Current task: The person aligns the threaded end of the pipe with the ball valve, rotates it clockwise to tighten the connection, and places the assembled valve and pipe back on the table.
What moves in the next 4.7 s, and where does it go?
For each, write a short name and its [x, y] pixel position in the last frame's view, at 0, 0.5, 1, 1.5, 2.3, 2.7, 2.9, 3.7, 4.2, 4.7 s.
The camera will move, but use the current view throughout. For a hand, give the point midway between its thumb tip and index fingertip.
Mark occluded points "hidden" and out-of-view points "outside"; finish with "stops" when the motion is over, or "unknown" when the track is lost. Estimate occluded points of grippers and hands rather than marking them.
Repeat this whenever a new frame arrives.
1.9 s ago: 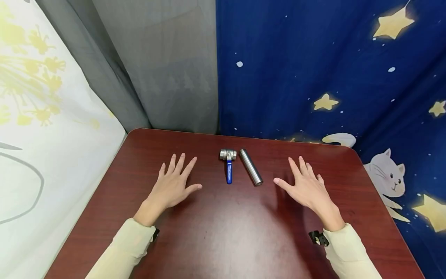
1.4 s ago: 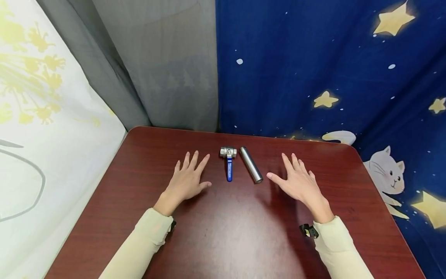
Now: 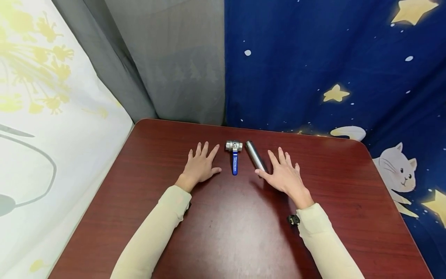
right hand: [260, 161] [255, 161] [253, 162] [253, 161] [249, 158] [249, 159] [250, 160] [252, 163] stops

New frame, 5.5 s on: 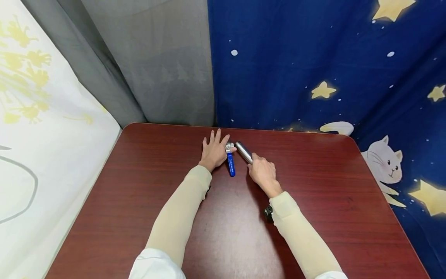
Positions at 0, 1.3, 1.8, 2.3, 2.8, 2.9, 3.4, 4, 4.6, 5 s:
ball valve with blue handle: [230, 153] [229, 150] [230, 149] [226, 150] [225, 152] [225, 152] [222, 152] [222, 152] [221, 152] [219, 149]
threaded steel pipe: [247, 156] [246, 156] [255, 145] [260, 146] [258, 147] [257, 146] stops
left hand: [228, 141] [225, 136] [233, 133] stops
right hand: [247, 161] [249, 162] [257, 150] [264, 149] [263, 150] [262, 150] [260, 148] stops

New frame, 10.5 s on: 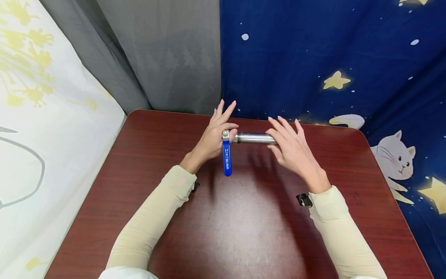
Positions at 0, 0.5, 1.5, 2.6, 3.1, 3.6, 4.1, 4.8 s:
right hand: [265, 139] [266, 135] [270, 135] [271, 137] [269, 137] [275, 135] [272, 137] [272, 140]

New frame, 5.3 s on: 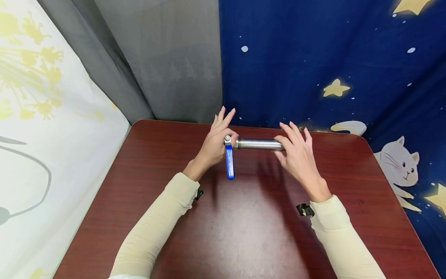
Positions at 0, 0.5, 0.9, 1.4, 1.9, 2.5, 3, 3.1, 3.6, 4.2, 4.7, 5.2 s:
right hand: [272, 145] [270, 146] [268, 150] [266, 149] [276, 146] [279, 140] [279, 137] [278, 136] [277, 138] stops

